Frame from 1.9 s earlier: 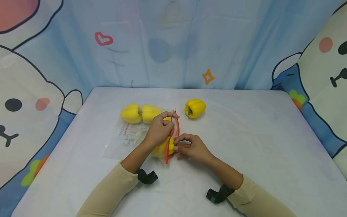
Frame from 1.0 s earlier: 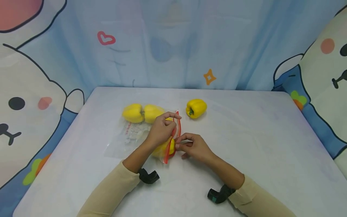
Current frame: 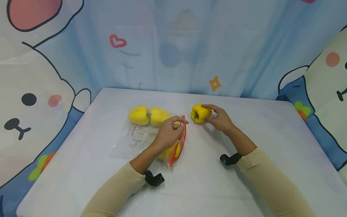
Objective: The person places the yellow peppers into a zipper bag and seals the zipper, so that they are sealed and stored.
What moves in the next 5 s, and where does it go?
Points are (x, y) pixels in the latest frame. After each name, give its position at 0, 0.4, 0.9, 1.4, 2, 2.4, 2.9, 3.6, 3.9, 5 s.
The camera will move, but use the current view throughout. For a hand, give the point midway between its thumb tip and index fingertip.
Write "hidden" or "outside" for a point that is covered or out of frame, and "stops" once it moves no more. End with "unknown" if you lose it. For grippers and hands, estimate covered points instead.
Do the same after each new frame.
yellow bell pepper: (201, 113) (201, 113) (200, 113) (199, 113) (196, 114) (195, 113) (194, 113) (199, 114) (202, 119) (202, 138)
right hand: (211, 112) (212, 112) (210, 113) (209, 113) (208, 114) (206, 114) (205, 114) (211, 115) (214, 119) (213, 138)

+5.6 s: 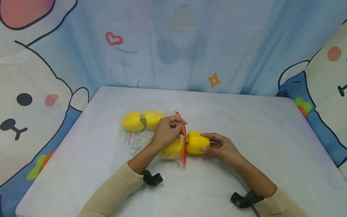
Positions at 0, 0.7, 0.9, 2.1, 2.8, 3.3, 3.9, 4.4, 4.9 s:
yellow bell pepper: (198, 143) (194, 143) (192, 143) (185, 147) (184, 147) (181, 148) (178, 148) (177, 147) (174, 148)
right hand: (210, 141) (206, 142) (204, 141) (197, 145) (200, 144) (198, 147) (195, 149) (197, 148) (194, 150)

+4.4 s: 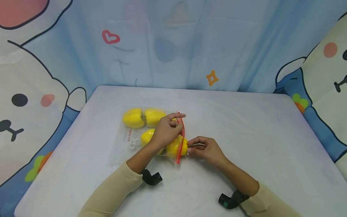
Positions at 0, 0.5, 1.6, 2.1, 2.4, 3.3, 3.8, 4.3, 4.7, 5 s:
yellow bell pepper: (177, 146) (174, 146) (171, 147) stops
left hand: (193, 121) (194, 121) (194, 122) (194, 122) (194, 122) (188, 108) (191, 112) (191, 110) stops
right hand: (196, 146) (194, 148) (193, 145) (192, 145) (195, 141) (198, 138) (197, 139) (198, 138) (200, 120) (194, 110)

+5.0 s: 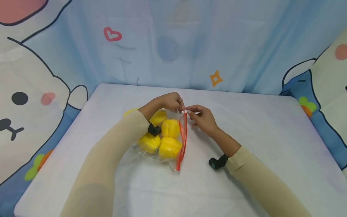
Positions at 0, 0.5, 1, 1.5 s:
left hand: (193, 110) (190, 109) (191, 109) (191, 100)
right hand: (196, 111) (192, 108) (193, 111) (193, 123)

